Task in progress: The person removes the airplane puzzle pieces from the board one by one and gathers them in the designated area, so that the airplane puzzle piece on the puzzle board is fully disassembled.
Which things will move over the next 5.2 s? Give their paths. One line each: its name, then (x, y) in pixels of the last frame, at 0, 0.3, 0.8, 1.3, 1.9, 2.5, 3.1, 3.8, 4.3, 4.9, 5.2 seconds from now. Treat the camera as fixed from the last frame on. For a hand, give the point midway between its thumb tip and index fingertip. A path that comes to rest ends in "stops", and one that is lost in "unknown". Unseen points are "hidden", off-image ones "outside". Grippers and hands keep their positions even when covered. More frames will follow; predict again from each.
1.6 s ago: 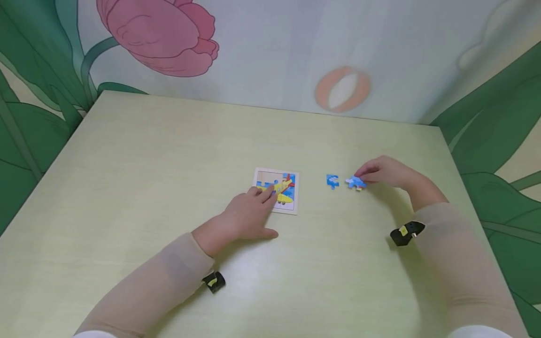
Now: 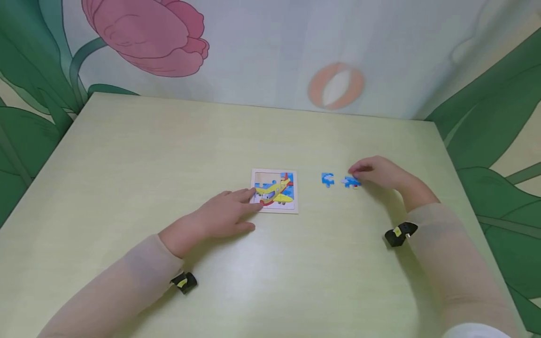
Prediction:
left hand: (260, 212) (259, 212) (258, 213) (258, 214) (261, 213) (262, 213) (280, 213) stops
right hand: (345, 174) (344, 175) (343, 175) (340, 171) (286, 175) (283, 178) (284, 178) (285, 174) (286, 176) (292, 171) (295, 170)

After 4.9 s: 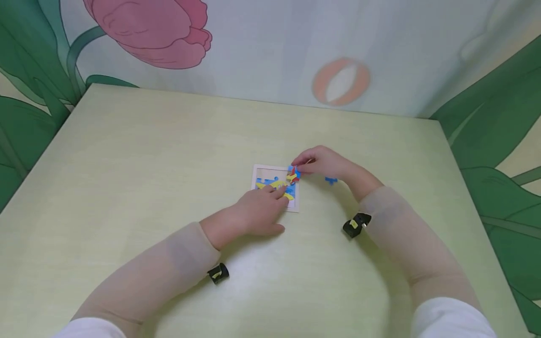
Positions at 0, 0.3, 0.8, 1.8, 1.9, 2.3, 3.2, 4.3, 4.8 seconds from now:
puzzle piece with red airplane tail: (292, 175) (297, 174) (310, 174) (340, 175) (343, 176) (358, 177) (378, 183) stops
right hand: (294, 168) (298, 168) (310, 169) (338, 167) (340, 168) (354, 170) (370, 175) stops

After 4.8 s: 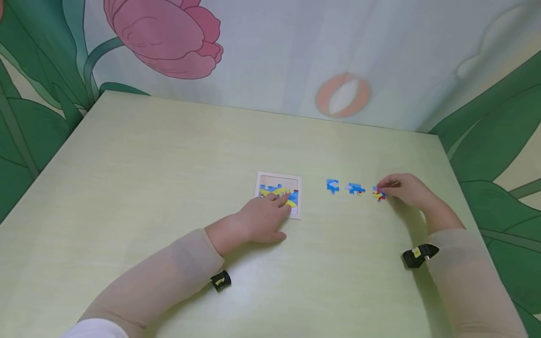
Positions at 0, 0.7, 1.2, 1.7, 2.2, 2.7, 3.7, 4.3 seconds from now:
left hand: (285, 218) (286, 217) (286, 215) (268, 219) (264, 220) stops
right hand: (370, 187) (370, 187) (367, 182) (328, 179) (280, 186) (263, 185) stops

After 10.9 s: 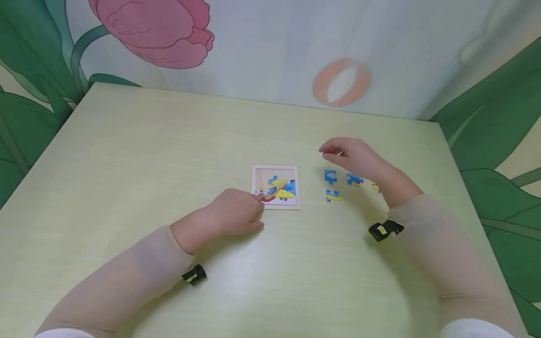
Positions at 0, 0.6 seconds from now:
right hand: (318, 158) (273, 173)

